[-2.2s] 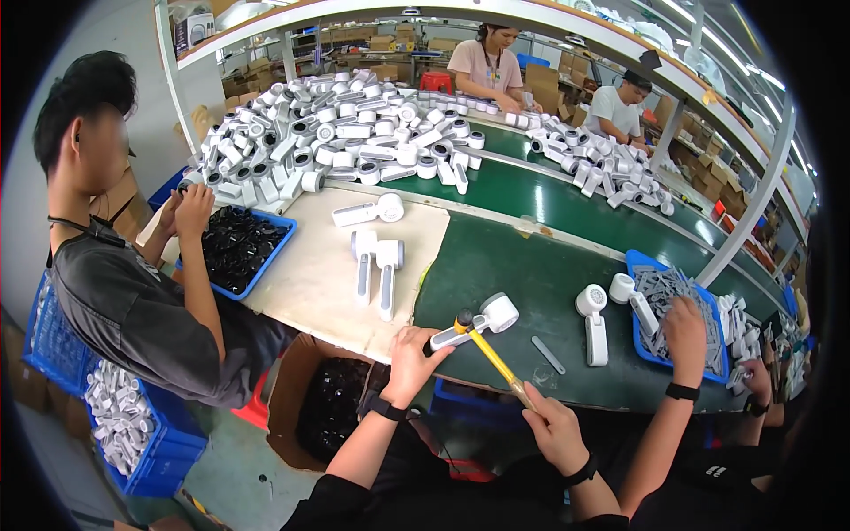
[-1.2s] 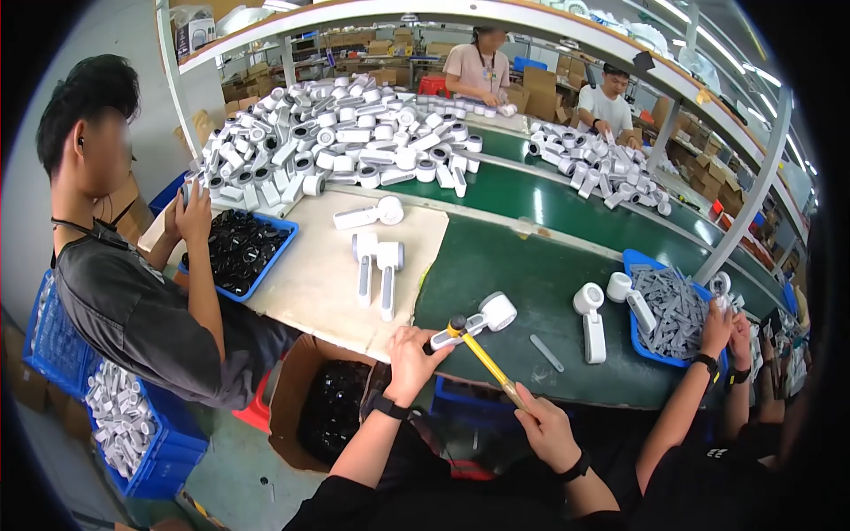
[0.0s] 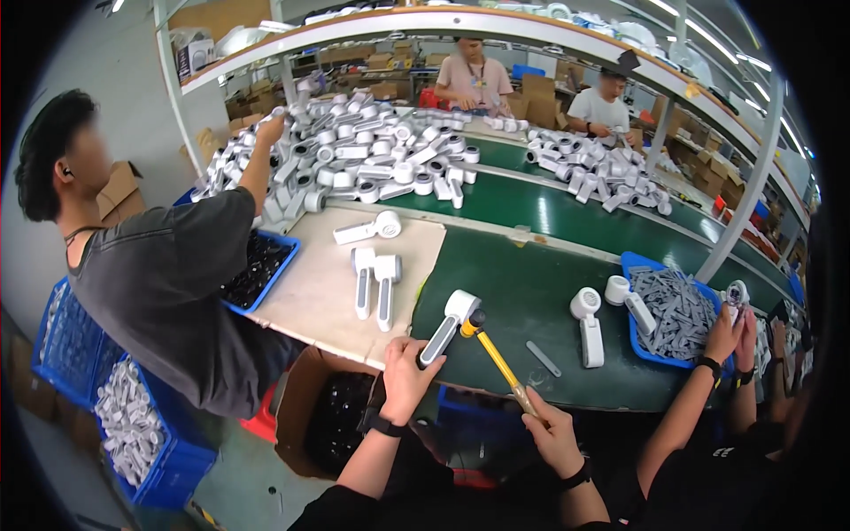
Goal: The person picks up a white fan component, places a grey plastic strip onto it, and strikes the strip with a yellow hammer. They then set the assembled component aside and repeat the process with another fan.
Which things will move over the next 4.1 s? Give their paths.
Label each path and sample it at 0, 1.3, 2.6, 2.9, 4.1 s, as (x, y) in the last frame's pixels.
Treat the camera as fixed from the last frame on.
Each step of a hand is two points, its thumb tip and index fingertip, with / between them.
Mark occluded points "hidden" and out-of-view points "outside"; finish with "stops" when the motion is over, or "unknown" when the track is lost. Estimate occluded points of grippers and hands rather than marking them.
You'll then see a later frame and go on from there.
yellow hammer: (499, 360) (495, 358) (565, 364) (494, 348) (483, 350)
white handheld fan: (448, 329) (433, 322) (393, 299) stops
white handheld fan: (590, 327) (590, 327) (507, 313) (463, 324) (459, 329)
left hand: (437, 354)/(423, 340) (419, 348)/(408, 339) (493, 326)/(488, 300) (448, 345)/(439, 334) (441, 357)/(429, 347)
right hand: (524, 420)/(530, 388) (519, 423)/(525, 392) (566, 427)/(579, 399) (521, 409)/(528, 377) (517, 411)/(518, 379)

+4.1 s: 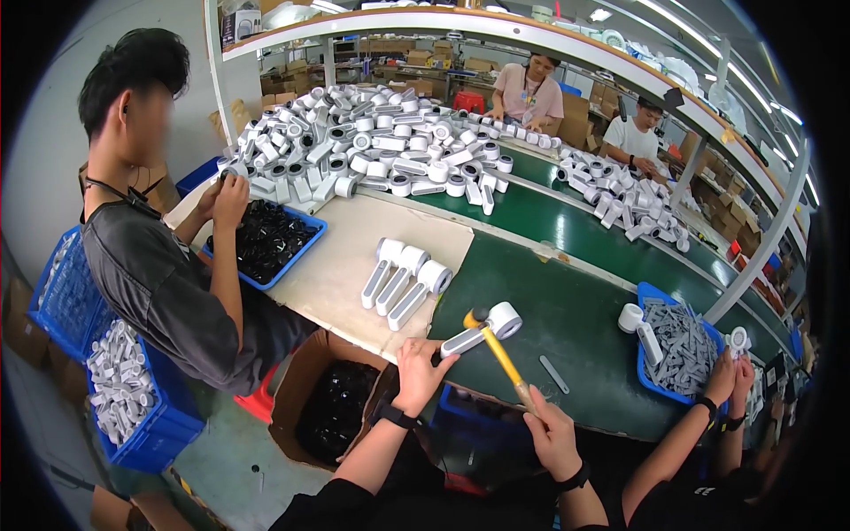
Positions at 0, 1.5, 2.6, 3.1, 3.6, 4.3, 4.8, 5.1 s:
yellow hammer: (502, 356) (511, 350) (482, 366) (462, 381) (498, 349) (626, 399) (606, 396) (552, 380)
white handheld fan: (478, 332) (479, 331) (455, 333) (456, 331) (463, 322) (404, 271) stops
white handheld fan: hidden hidden (615, 341) (615, 341) (615, 341) (615, 341) (596, 333) (528, 321)
left hand: (456, 358)/(446, 346) (454, 358)/(443, 349) (440, 359)/(427, 350) (439, 360)/(428, 350) (449, 339)/(442, 321) (477, 296)/(475, 279) (567, 348)/(565, 327) (497, 335)/(496, 319)
right hand: (526, 421)/(532, 389) (532, 408)/(538, 378) (513, 417)/(516, 388) (500, 430)/(500, 401) (516, 404)/(523, 376) (610, 440)/(627, 423) (586, 445)/(605, 425) (547, 434)/(564, 407)

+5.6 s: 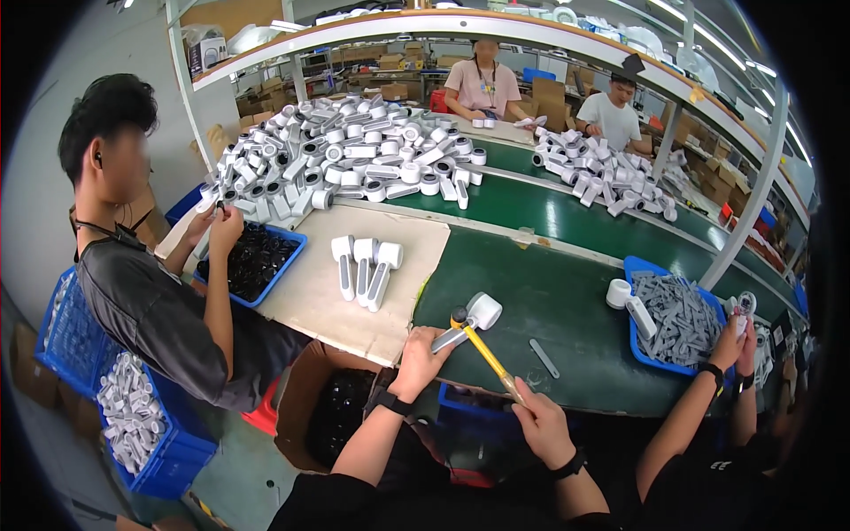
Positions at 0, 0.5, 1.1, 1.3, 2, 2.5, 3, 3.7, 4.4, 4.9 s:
yellow hammer: (487, 356) (488, 359) (464, 372) (464, 374) (503, 350) (506, 350) (466, 350) (458, 364) (513, 353) (573, 382)
white handheld fan: (464, 327) (462, 326) (461, 326) (462, 326) (464, 329) (438, 327) (436, 333) (437, 334) (423, 288) (401, 273)
left hand: (452, 345)/(445, 334) (447, 352)/(438, 340) (442, 358)/(429, 347) (441, 358)/(429, 348) (444, 355)/(434, 343) (430, 351)/(425, 337) (428, 356)/(417, 349) (431, 356)/(416, 350) (413, 313)/(402, 304) (439, 302)/(424, 287)
right hand: (518, 410)/(520, 379) (518, 414)/(518, 384) (503, 421)/(503, 390) (502, 424)/(499, 394) (527, 401)/(531, 372) (532, 410)/(537, 380) (498, 408)/(494, 380) (499, 416)/(496, 387) (529, 412)/(536, 381) (565, 440)/(580, 417)

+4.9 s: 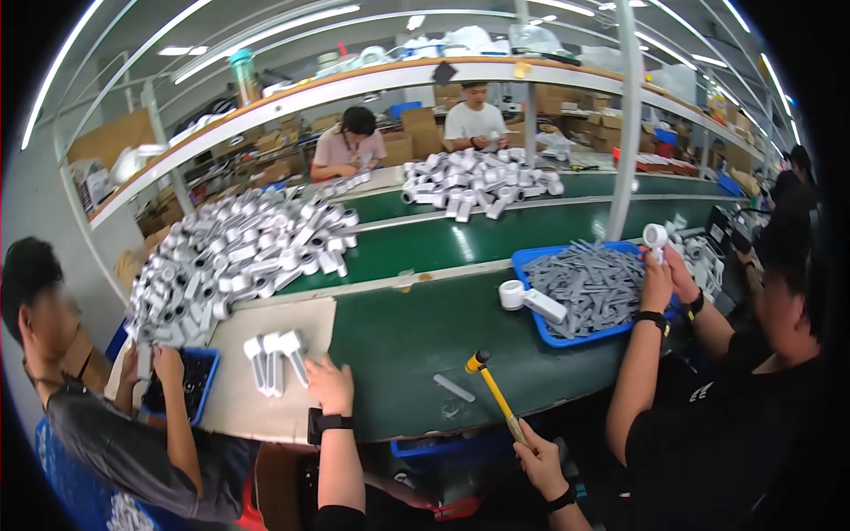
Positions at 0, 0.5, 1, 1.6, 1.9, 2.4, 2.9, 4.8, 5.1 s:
yellow hammer: (497, 394) (556, 405) (538, 404) (393, 404) (390, 403) (385, 403) (378, 414) (376, 406) (373, 427)
white handheld fan: (534, 300) (526, 298) (454, 310) (366, 382) (367, 382) (367, 383) (366, 382) (355, 390) (354, 385)
left hand: (345, 370)/(325, 362) (556, 324)/(551, 305) (461, 331)/(465, 312) (362, 405)/(351, 396) (365, 404)/(354, 396) (359, 414)/(346, 407) stops
right hand: (514, 449)/(520, 422) (560, 455)/(570, 432) (544, 460)/(553, 433) (441, 441)/(430, 416) (441, 440)/(427, 415) (434, 446)/(417, 420) (429, 452)/(412, 428) (429, 435)/(414, 411) (428, 450)/(410, 427)

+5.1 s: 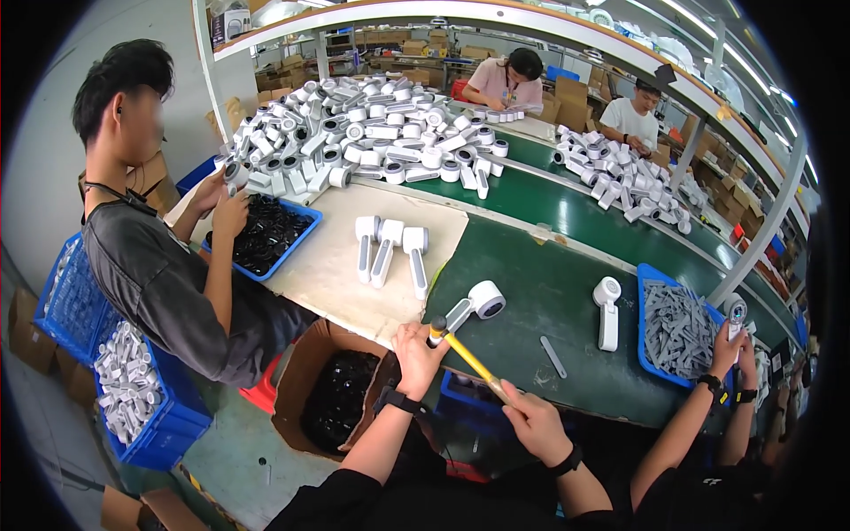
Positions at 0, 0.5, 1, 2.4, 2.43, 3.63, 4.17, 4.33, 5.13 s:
yellow hammer: (471, 361) (491, 331) (538, 346) (499, 352) (497, 351) (474, 366) (512, 354) (517, 346) (499, 347)
white handheld fan: (465, 311) (470, 312) (423, 255) (408, 255) stops
white handheld fan: (607, 313) (607, 313) (607, 313) (489, 323) (487, 324) (483, 324) (480, 327) (479, 325) (457, 313)
left hand: (449, 337)/(438, 330) (451, 334)/(438, 318) (409, 270)/(408, 260) (459, 338)/(452, 324) (458, 340)/(449, 326) (457, 349)/(443, 334) (459, 347)/(450, 331) (458, 348)/(449, 332) (441, 336)/(428, 323)
right hand: (509, 406)/(509, 377) (517, 386)/(521, 356) (547, 411)/(559, 382) (519, 414)/(527, 383) (518, 413)/(526, 382) (509, 420)/(511, 389) (534, 413)/(539, 383) (537, 408)/(543, 378) (526, 410)/(531, 377)

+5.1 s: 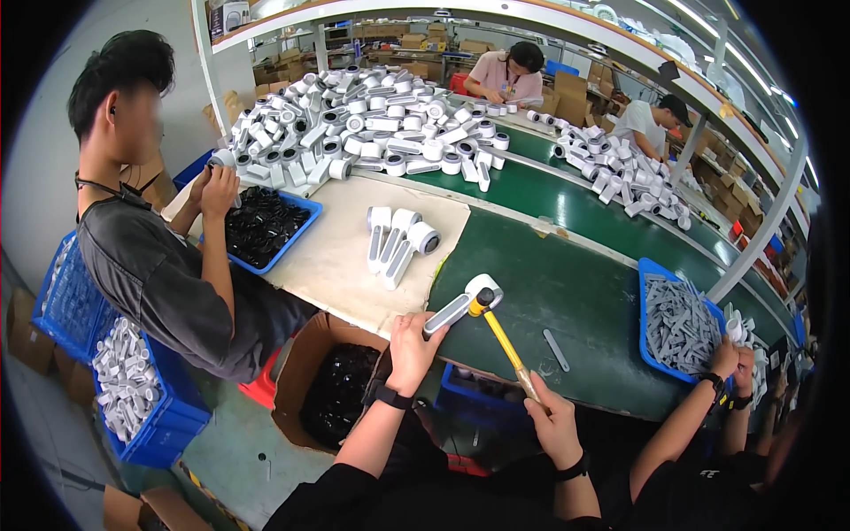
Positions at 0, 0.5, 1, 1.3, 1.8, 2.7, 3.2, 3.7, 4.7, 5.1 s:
yellow hammer: (503, 340) (485, 339) (458, 358) (500, 323) (518, 341) (582, 344) (579, 344) (583, 357) (576, 373) (547, 353)
white handheld fan: (461, 305) (462, 305) (462, 305) (463, 306) (446, 272) (406, 236) stops
white handheld fan: hidden hidden hidden hidden hidden hidden hidden (615, 316) (543, 323) (531, 326)
grey plastic strip: (555, 350) (555, 350) (555, 350) (555, 350) (555, 350) (555, 350) (555, 355) (529, 290) (515, 290) (515, 290)
left hand: (444, 328)/(431, 315) (443, 329)/(434, 319) (443, 330)/(429, 322) (445, 330)/(434, 318) (438, 286)/(429, 273) (524, 354)/(535, 331) (533, 351)/(536, 342) (522, 297)/(521, 297) (515, 340)/(518, 317) (505, 341)/(501, 329)
right hand: (531, 404)/(535, 371) (513, 396)/(513, 366) (499, 410)/(497, 379) (520, 380)/(524, 350) (529, 402)/(538, 371) (574, 394)/(585, 369) (570, 393)/(582, 369) (569, 413)/(585, 386) (567, 435)/(582, 409) (564, 415)/(574, 385)

